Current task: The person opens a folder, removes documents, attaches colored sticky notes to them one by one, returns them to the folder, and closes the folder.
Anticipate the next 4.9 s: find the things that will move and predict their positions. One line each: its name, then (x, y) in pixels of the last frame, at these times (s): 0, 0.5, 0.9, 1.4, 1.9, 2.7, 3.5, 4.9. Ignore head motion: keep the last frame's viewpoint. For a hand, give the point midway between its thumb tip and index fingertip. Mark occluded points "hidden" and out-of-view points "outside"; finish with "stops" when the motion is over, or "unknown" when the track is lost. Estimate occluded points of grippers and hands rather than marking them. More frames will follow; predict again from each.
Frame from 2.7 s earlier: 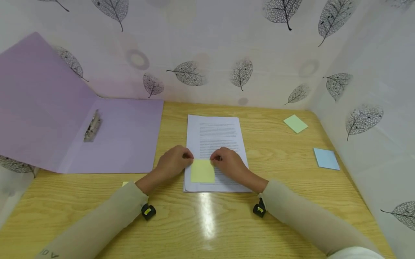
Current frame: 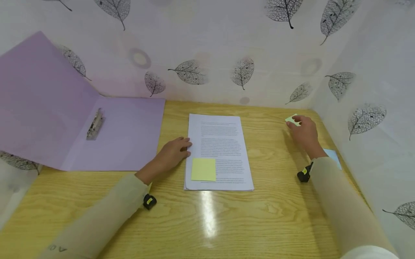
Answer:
green sticky note pad: (292, 120) (295, 122) (294, 125) (278, 124) (235, 140) (213, 150) (212, 149) (214, 153)
right hand: (289, 119) (300, 121) (299, 121) (286, 119) (243, 132) (215, 152) (214, 154) (216, 148)

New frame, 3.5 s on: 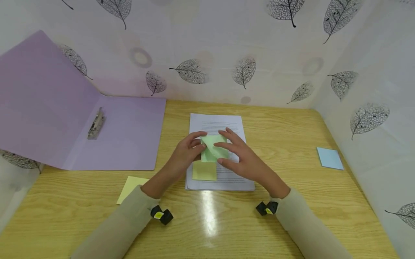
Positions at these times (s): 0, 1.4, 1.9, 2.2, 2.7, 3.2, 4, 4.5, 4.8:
green sticky note pad: (213, 149) (215, 153) (212, 150) (210, 146) (209, 143) (187, 146) (100, 181) (99, 187) (101, 183)
green sticky note: hidden hidden (219, 146) (224, 141) (228, 136) stops
left hand: (206, 140) (210, 145) (206, 143) (202, 140) (200, 138) (176, 141) (87, 178) (83, 182) (98, 171)
right hand: (216, 154) (218, 148) (224, 143) (230, 138) (236, 134) (239, 131) (239, 132) stops

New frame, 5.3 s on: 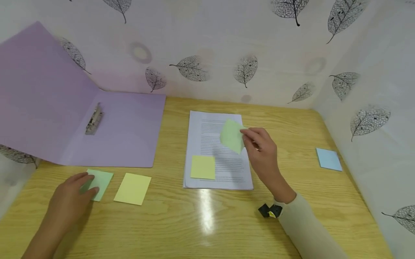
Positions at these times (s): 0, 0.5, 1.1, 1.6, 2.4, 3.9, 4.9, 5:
green sticky note pad: (97, 185) (91, 191) stops
green sticky note: (232, 136) (231, 137) (223, 149) (218, 147) (229, 146) stops
left hand: (94, 182) (136, 159) (213, 134) (210, 134) (220, 136) (220, 139) (221, 138) (221, 143)
right hand: (242, 135) (240, 136) (225, 150) (224, 152) (238, 135) (231, 140) (241, 135) (241, 134)

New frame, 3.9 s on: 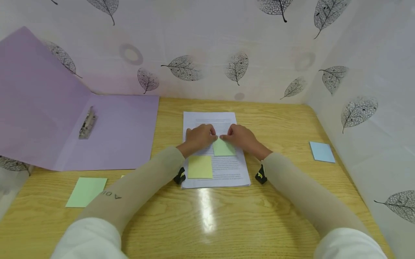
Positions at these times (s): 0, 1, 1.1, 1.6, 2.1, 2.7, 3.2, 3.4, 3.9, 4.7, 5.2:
yellow sticky note: (200, 166) (200, 166) (200, 166) (200, 166) (200, 166) (204, 156) hidden hidden hidden hidden hidden
printed white page: (211, 149) (211, 149) (211, 149) (211, 149) (211, 149) (210, 143) (203, 133) (193, 127) (163, 117) (143, 125) (142, 126)
left hand: (215, 137) (215, 136) (216, 141) (219, 179) (215, 180) (207, 159) (188, 145) (174, 139) (133, 132) (104, 141) (173, 149)
right hand: (226, 137) (236, 132) (236, 131) (236, 131) (236, 132) (243, 133) (237, 149) stops

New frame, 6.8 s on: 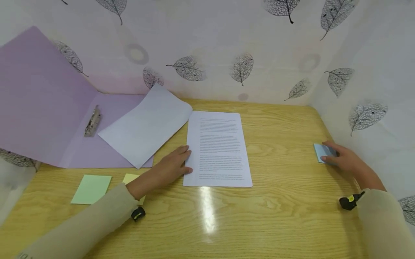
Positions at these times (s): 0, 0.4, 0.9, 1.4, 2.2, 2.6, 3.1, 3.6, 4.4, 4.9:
blue sticky note pad: (324, 153) (325, 159) (278, 154) (230, 175) (218, 154) (217, 156) (216, 160) (215, 158) (214, 159) (210, 156)
right hand: (323, 149) (321, 149) (279, 141) (223, 157) (217, 158) (221, 157) (216, 155) (219, 155) (215, 158) (222, 153)

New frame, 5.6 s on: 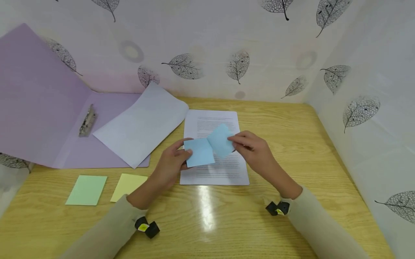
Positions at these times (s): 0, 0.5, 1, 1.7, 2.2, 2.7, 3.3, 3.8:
blue sticky note pad: (199, 153) (159, 157) (94, 174) (43, 187) (35, 192) stops
blue sticky note: (221, 140) (234, 140) (236, 142) (234, 145) (228, 147) (212, 154) (209, 159) (213, 164)
left hand: (192, 145) (152, 149) unknown
right hand: (231, 144) (242, 142) (245, 144) (243, 147) (236, 149) (217, 158) (215, 160) (221, 153)

